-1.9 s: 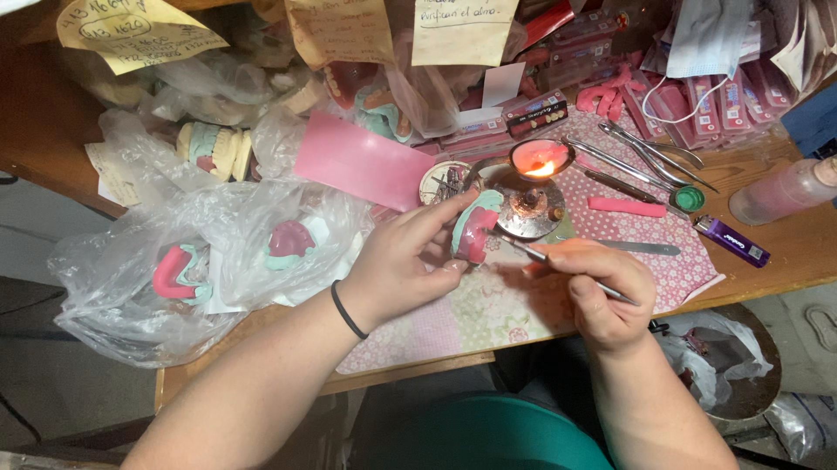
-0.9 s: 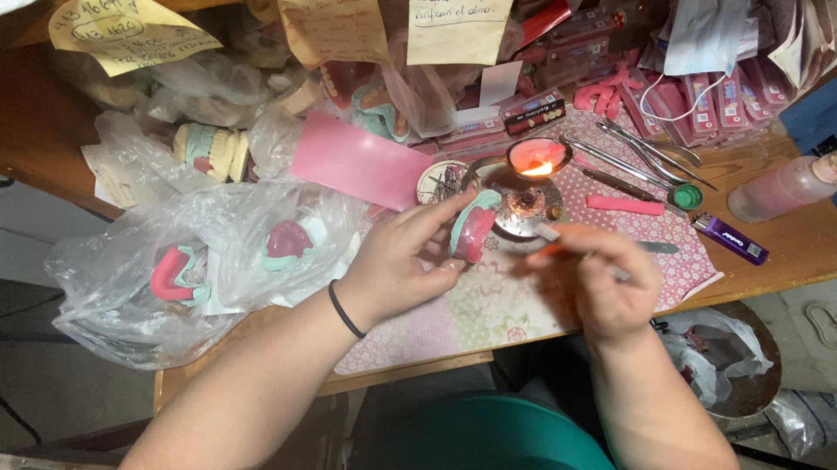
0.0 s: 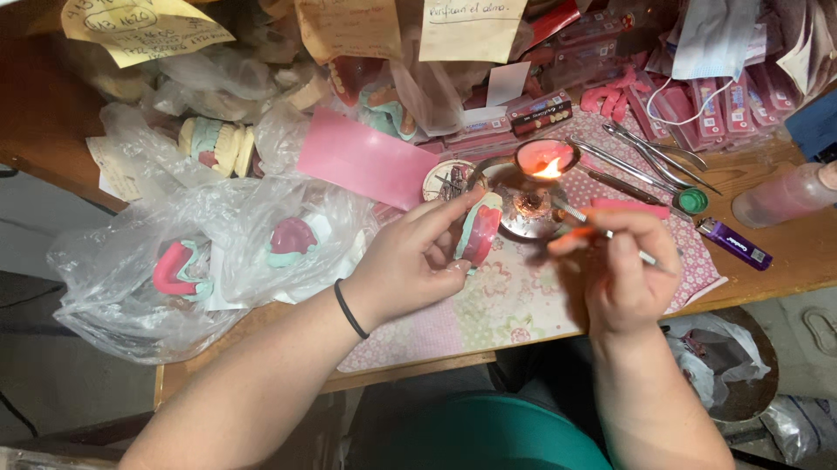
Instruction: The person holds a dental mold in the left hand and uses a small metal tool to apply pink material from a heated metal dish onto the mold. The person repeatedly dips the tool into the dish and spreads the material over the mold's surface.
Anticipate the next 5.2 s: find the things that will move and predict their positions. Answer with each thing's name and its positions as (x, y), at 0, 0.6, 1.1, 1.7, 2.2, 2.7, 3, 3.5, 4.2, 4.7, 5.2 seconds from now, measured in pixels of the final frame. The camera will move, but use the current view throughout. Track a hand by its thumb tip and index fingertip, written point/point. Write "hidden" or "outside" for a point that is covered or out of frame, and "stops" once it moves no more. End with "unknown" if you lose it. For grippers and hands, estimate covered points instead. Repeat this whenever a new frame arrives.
slim metal wax spatula: (602, 231) (558, 273) (563, 278) (566, 251) (598, 245) (590, 210) (611, 266) (641, 246) (630, 257) (616, 254) (666, 251)
round metal alcohol burner: (531, 210) (531, 210) (531, 210) (531, 210) (531, 210) (526, 212) (523, 233) stops
left hand: (461, 266)/(474, 196) (459, 269)/(472, 199) (460, 270)/(472, 197) (462, 270)/(477, 200) (451, 264)/(472, 189) (449, 257)/(469, 182) (449, 258)/(466, 181) (451, 258)/(471, 184) (455, 256)/(466, 189) stops
right hand: (615, 235)/(587, 217) (556, 290)/(536, 271) (566, 298)/(541, 278) (578, 271)/(554, 249) (633, 258)/(608, 248) (614, 186)/(595, 199) (639, 243)/(621, 262) (669, 220)/(652, 241) (660, 232)/(638, 254) (647, 236)/(618, 246) (691, 260)/(646, 221)

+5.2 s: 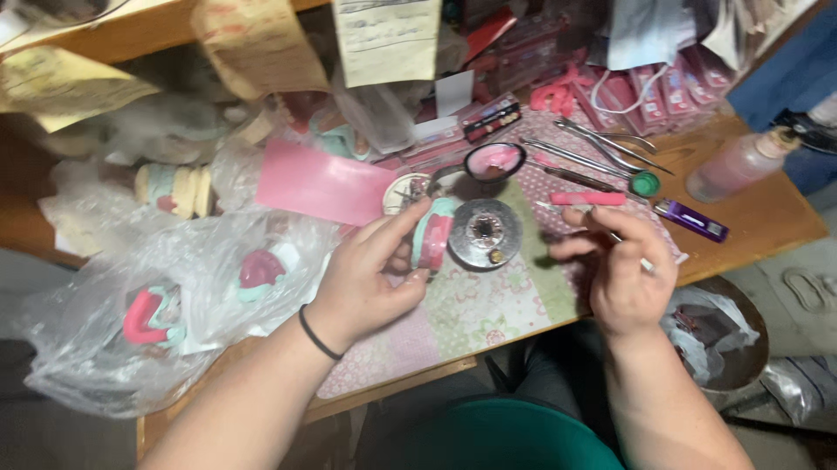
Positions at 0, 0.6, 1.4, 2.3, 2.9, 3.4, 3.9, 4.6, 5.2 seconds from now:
slim metal wax spatula: (615, 238) (614, 241) (613, 246) (582, 241) (563, 238) (572, 186) (559, 235) (521, 276) (541, 274)
translucent pink bottle with brass nozzle: (736, 166) (741, 165) (560, 241) (731, 163) stops
left hand: (419, 272)/(422, 206) (423, 273)/(430, 207) (422, 272)/(427, 208) (421, 278)/(433, 207) (425, 283)/(435, 214) stops
right hand: (636, 244)/(595, 211) (724, 169)/(798, 178) (542, 260)/(598, 253) (760, 167)/(806, 158) (566, 234)/(544, 226) (581, 183)/(571, 174) (566, 235)/(550, 223) (528, 286)/(514, 272) (545, 277)/(525, 259)

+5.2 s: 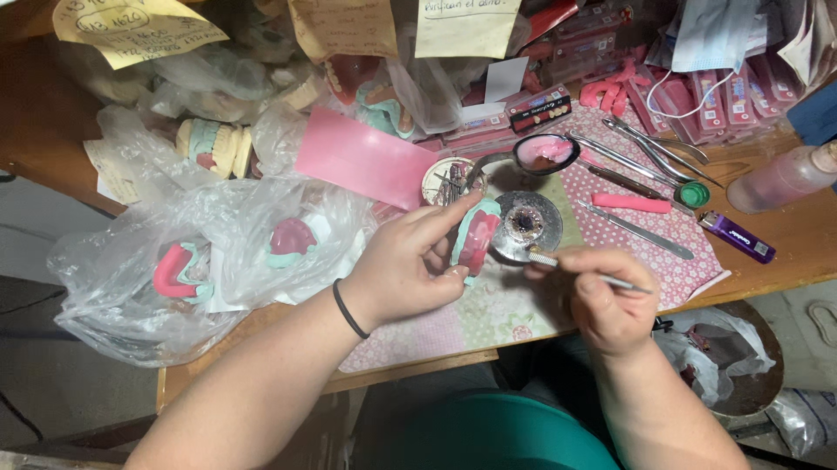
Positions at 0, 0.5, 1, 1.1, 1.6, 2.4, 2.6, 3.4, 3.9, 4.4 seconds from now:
teal dental mold with pink wax rim: (476, 238) (470, 232) (464, 259) (465, 258) (468, 260) (470, 263) (472, 263) (480, 269) (471, 262) (477, 263)
slim metal wax spatula: (585, 273) (594, 231) (600, 241) (600, 241) (556, 292) (568, 289) (552, 298) (578, 285) (617, 193) (600, 249)
left hand: (459, 273)/(473, 196) (450, 267)/(459, 182) (448, 287)/(448, 219) (454, 291)/(452, 221) (456, 296)/(454, 228) (455, 301)/(456, 229) (457, 302)/(458, 232) (463, 305)/(470, 243) (461, 299)/(458, 225) (459, 300)/(468, 230)
right hand: (588, 276)/(568, 256) (596, 229)/(586, 218) (595, 234)/(585, 228) (595, 235)/(585, 228) (553, 305)/(532, 285) (565, 303)/(541, 285) (553, 315)/(528, 296) (571, 293)/(545, 272) (614, 187)/(603, 179) (597, 249)/(579, 234)

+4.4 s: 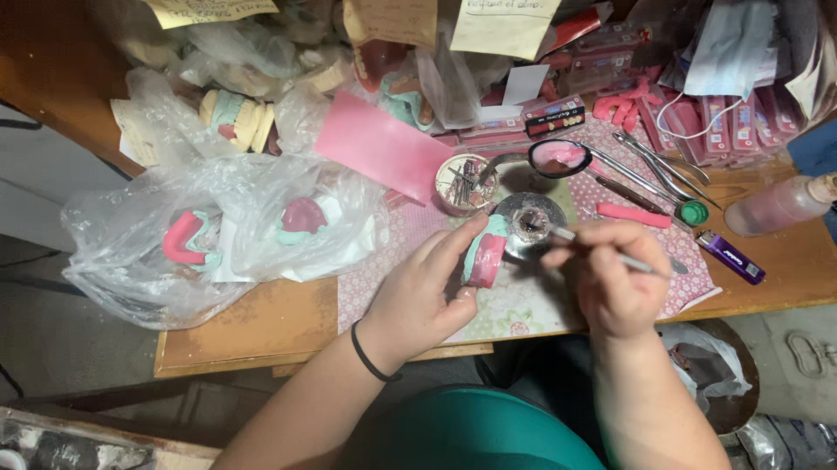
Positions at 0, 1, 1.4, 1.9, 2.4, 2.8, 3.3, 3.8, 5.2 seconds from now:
slim metal wax spatula: (604, 252) (580, 276) (584, 280) (572, 291) (561, 297) (626, 235) (620, 200) (563, 277) (562, 273)
right hand: (601, 252)/(585, 237) (564, 280)/(548, 266) (575, 285)/(558, 268) (561, 301)/(547, 285) (550, 309)/(535, 293) (616, 224)/(604, 216) (629, 194)/(618, 189) (553, 286)/(544, 272) (566, 287)/(551, 267)

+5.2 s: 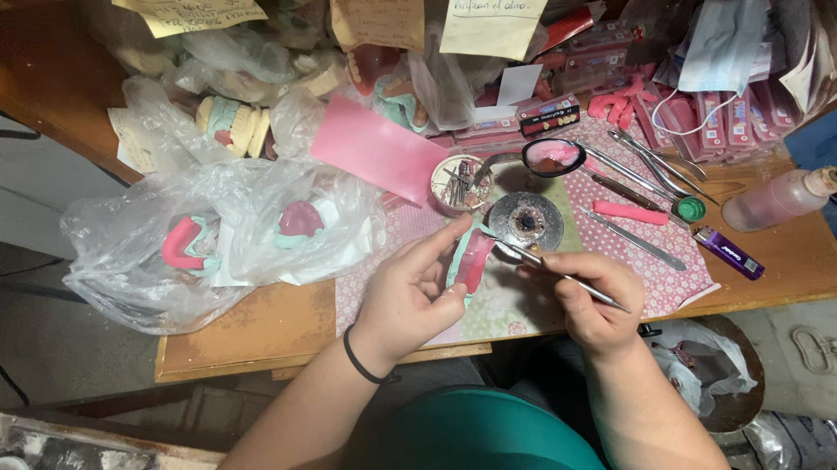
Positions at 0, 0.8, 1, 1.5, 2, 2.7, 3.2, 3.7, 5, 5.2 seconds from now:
slim metal wax spatula: (556, 272) (614, 202) (608, 238) (554, 282) (557, 282) (612, 205) (556, 280) (543, 291) (598, 239) (600, 239)
left hand: (457, 291)/(461, 222) (460, 287)/(463, 223) (460, 285)/(463, 224) (459, 285)/(462, 226) (458, 286)/(465, 227) (457, 286)/(460, 224) (453, 281)/(457, 222) (451, 284)/(453, 226) (452, 276)/(453, 205) (446, 271)/(453, 204)
right hand: (560, 286)/(545, 266) (615, 200)/(605, 190) (611, 236)/(595, 224) (556, 298)/(544, 279) (566, 298)/(549, 279) (612, 201)/(603, 192) (552, 294)/(543, 278) (538, 307)/(524, 292) (608, 234)/(590, 230) (609, 231)/(593, 230)

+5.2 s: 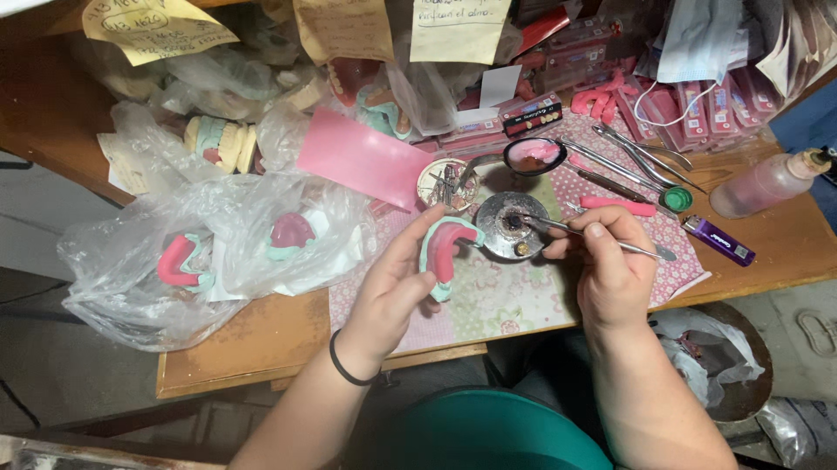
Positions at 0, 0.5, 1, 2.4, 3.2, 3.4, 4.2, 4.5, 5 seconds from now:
teal dental mold with pink wax rim: (447, 252) (444, 255) (457, 239) (456, 248) (457, 243) (459, 241) (454, 223) (454, 235) (456, 248)
slim metal wax spatula: (583, 235) (581, 238) (582, 240) (544, 271) (581, 236) (582, 235) (581, 236) (581, 238) (576, 270)
left hand: (430, 275)/(435, 208) (462, 304)/(447, 210) (464, 278)/(468, 197) (461, 281)/(464, 215) (460, 274)/(467, 209) (457, 259)/(473, 211) (457, 257)/(460, 204) (464, 278)/(462, 200) (458, 284)/(468, 210)
right hand: (591, 226)/(576, 226) (588, 230)/(576, 229) (586, 234)/(572, 232) (526, 278)/(517, 263) (579, 227)/(568, 228) (580, 226)/(569, 227) (579, 227)/(568, 226) (577, 229)/(567, 228) (556, 269)/(535, 252)

